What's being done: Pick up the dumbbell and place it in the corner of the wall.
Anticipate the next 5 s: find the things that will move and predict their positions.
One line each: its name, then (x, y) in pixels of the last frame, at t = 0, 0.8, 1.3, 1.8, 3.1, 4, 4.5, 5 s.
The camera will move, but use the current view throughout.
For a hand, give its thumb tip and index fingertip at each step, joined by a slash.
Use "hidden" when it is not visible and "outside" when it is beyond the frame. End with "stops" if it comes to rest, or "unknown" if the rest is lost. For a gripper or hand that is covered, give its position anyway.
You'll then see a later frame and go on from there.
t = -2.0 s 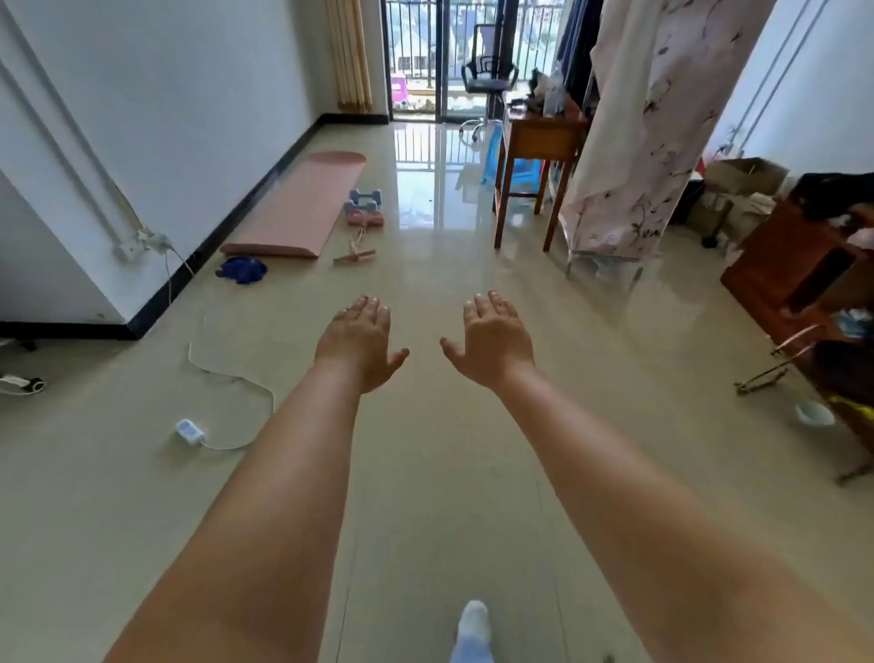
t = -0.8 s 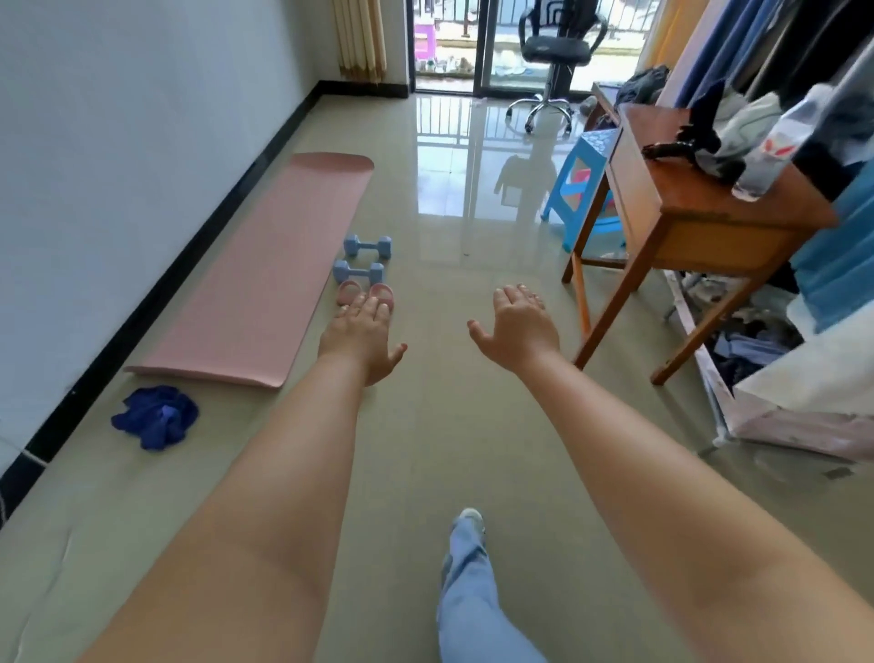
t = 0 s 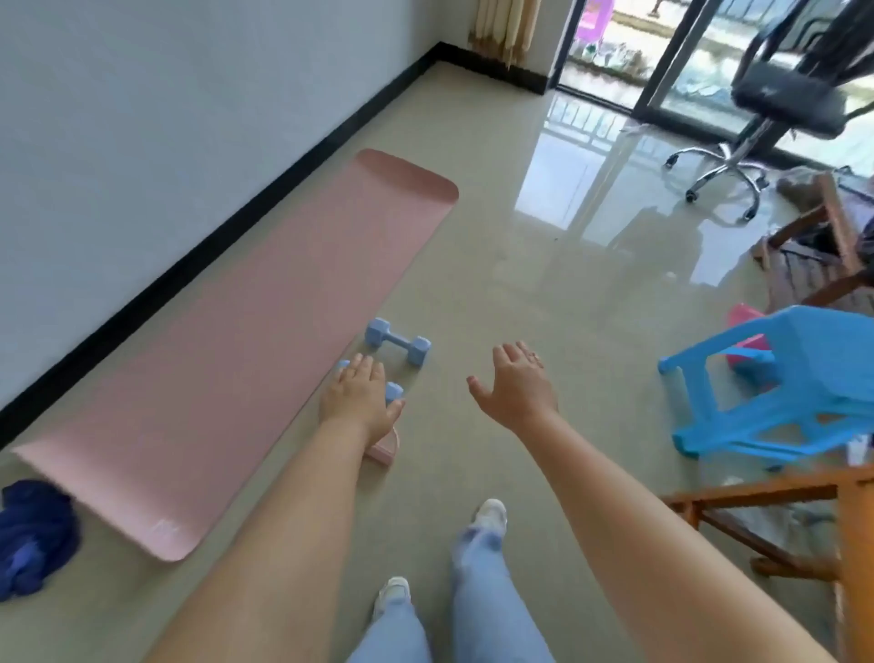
light blue dumbbell: (371, 383) (371, 383) (367, 386) (383, 356) (500, 20) outside (491, 74) (495, 91)
light blue dumbbell: (397, 342) (397, 342) (396, 340) (417, 331) (554, 24) (539, 13) (530, 82) (523, 88)
left hand: (401, 389)/(379, 349) (374, 324)/(361, 336) (369, 377)/(356, 388) (385, 351)/(372, 356) (503, 17)/(491, 15) outside (494, 73)/(495, 75) (497, 90)/(498, 90)
right hand: (471, 374)/(497, 345) (406, 292)/(413, 290) (391, 344)/(395, 337) (416, 332)/(416, 325) (550, 23)/(555, 19) (539, 10)/(539, 12) (530, 80)/(529, 81) (521, 87)/(521, 85)

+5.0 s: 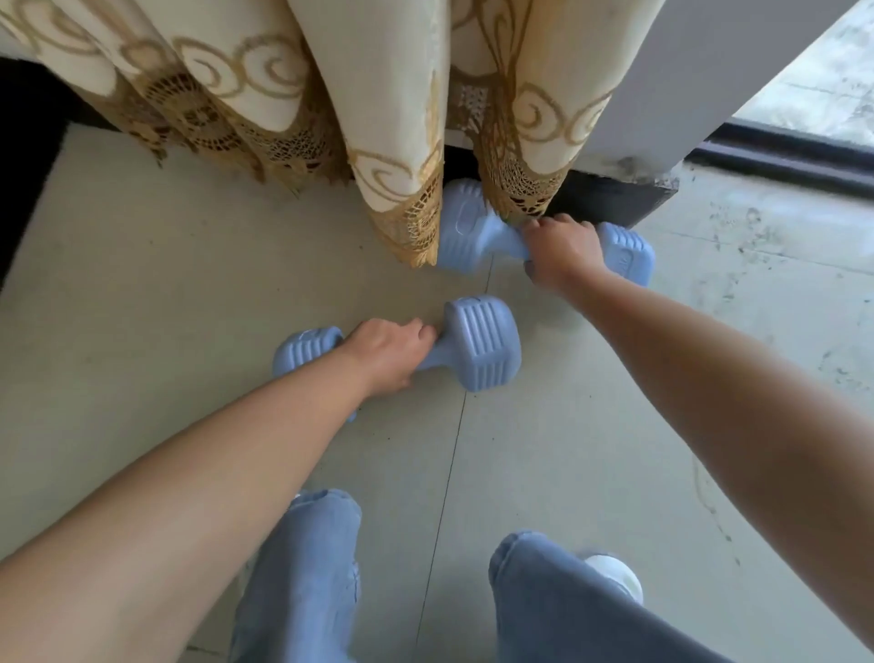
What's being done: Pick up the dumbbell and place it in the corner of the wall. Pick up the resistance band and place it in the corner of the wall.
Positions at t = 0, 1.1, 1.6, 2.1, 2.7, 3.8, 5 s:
light blue dumbbell: (399, 355) (503, 317) (503, 316) (513, 320) stops
left hand: (408, 358)/(417, 326) (507, 311)/(524, 297) (510, 336)/(524, 287) unknown
right hand: (536, 252)/(529, 222) (606, 322)/(607, 295) (603, 321)/(614, 294) unknown

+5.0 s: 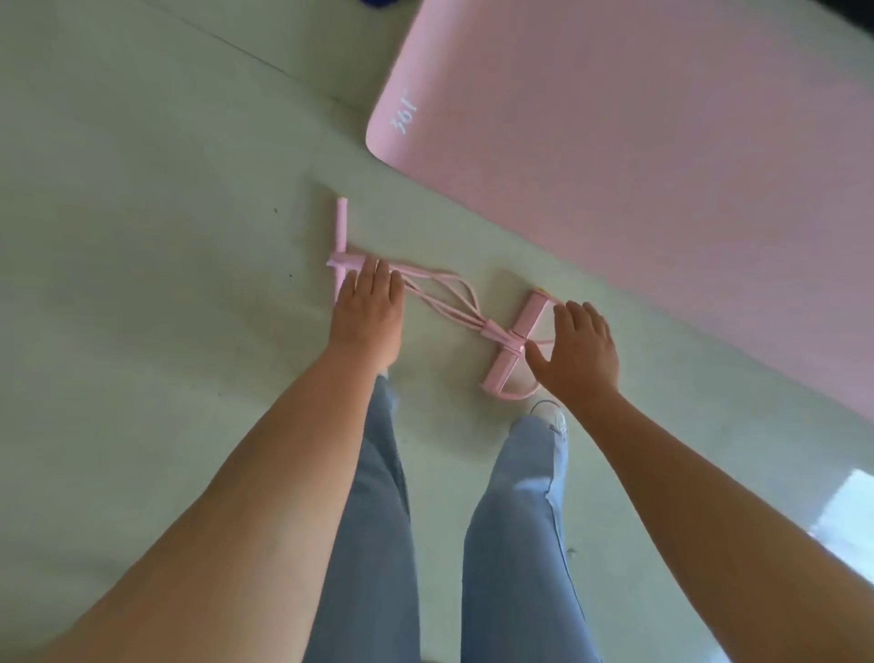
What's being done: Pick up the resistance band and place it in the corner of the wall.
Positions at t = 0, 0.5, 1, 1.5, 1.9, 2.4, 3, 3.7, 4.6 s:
pink pedal resistance band: (440, 295) (440, 295) (459, 276) (725, 378) outside outside outside outside outside
left hand: (390, 310)/(389, 256) (364, 282)/(364, 284) (388, 318)/(384, 302) (529, 412)/(550, 382) outside outside outside outside outside
right hand: (530, 343)/(561, 304) (478, 344)/(496, 322) (486, 342)/(494, 344) (684, 486)/(680, 490) outside outside outside outside outside

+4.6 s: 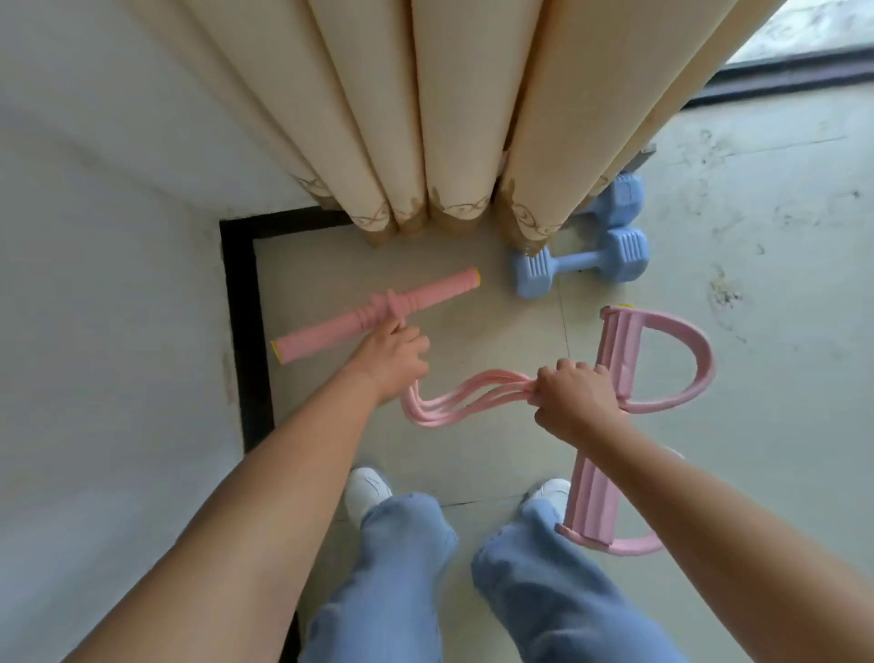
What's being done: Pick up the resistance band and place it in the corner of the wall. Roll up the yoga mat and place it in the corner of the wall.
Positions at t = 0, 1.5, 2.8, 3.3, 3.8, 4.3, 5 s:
pink pedal resistance band: (471, 395) (445, 315) (476, 342) (476, 342) (476, 342) (476, 342) hidden
left hand: (372, 403)/(374, 395) (427, 316)/(419, 296) outside unknown
right hand: (539, 392)/(541, 374) (491, 311)/(489, 293) outside unknown

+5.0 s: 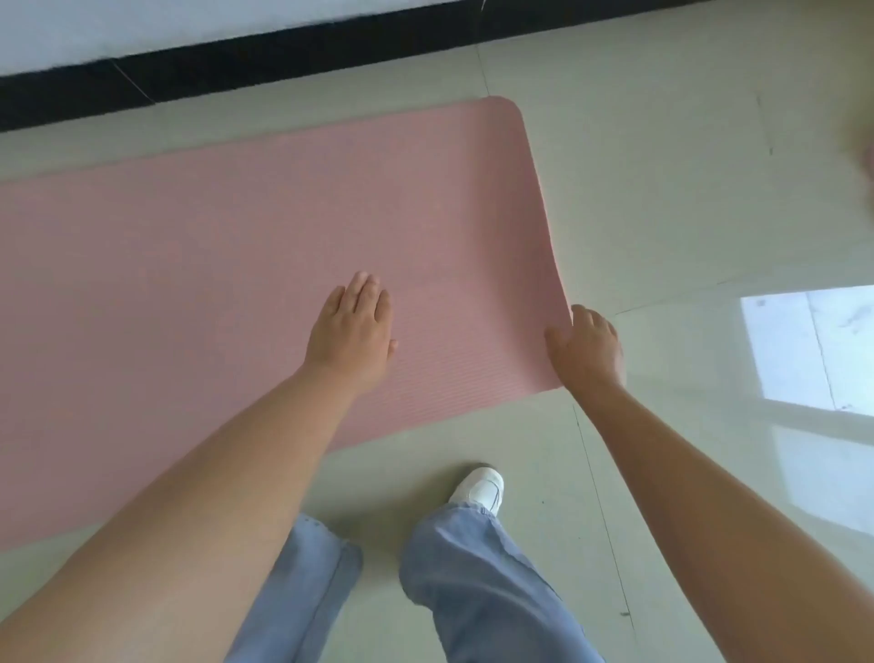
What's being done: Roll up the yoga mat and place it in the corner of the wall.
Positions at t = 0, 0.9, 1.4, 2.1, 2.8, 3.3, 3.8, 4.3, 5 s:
pink yoga mat: (232, 301) (401, 292) (444, 278) (396, 289) (343, 299) (320, 299) (263, 326) (144, 353) (153, 344)
left hand: (393, 331)/(381, 276) (477, 292)/(474, 262) (450, 300)/(445, 280) (384, 300)/(374, 299) (326, 314)/(318, 311) (323, 313)/(307, 321) (212, 340)/(217, 296) (141, 363)/(175, 326) (88, 360)/(70, 337)
right hand: (552, 327)/(570, 316) (537, 313)/(530, 316) (491, 330)/(499, 317) (420, 330)/(440, 314) (369, 337)/(377, 323) (326, 348)/(342, 343) (283, 362)/(265, 351) (213, 403)/(196, 410) (156, 407)/(146, 391)

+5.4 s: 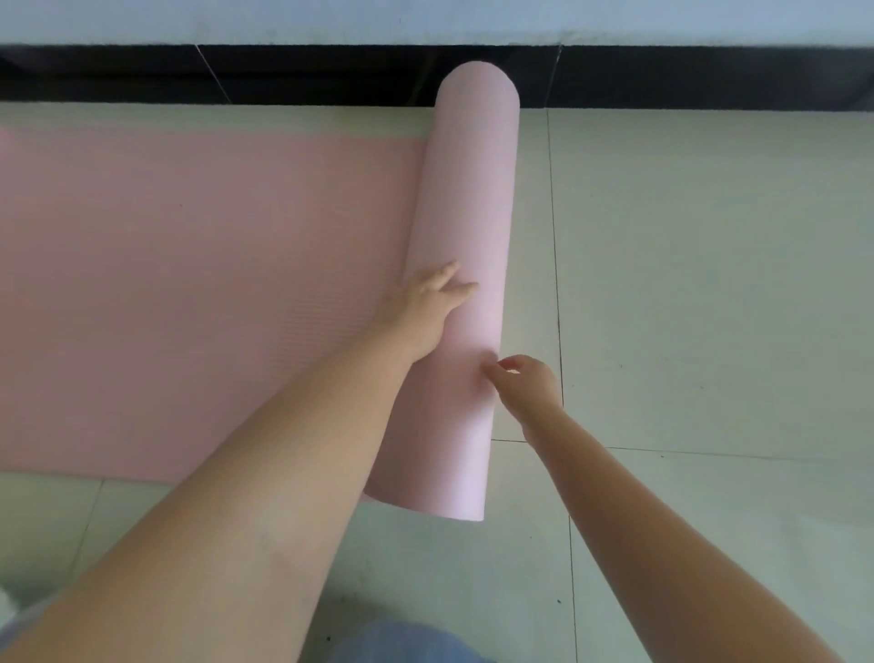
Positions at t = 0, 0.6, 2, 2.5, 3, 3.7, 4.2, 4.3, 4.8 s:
pink yoga mat: (453, 301) (344, 295) (98, 274) (32, 271) outside outside outside outside outside
left hand: (425, 301)/(471, 268) (334, 295)/(340, 262) (88, 279)/(123, 242) outside/(75, 239) outside outside outside outside outside
right hand: (484, 363)/(487, 368) (383, 376)/(384, 384) (88, 342)/(121, 306) (12, 352)/(59, 326) outside/(22, 280) outside outside outside outside

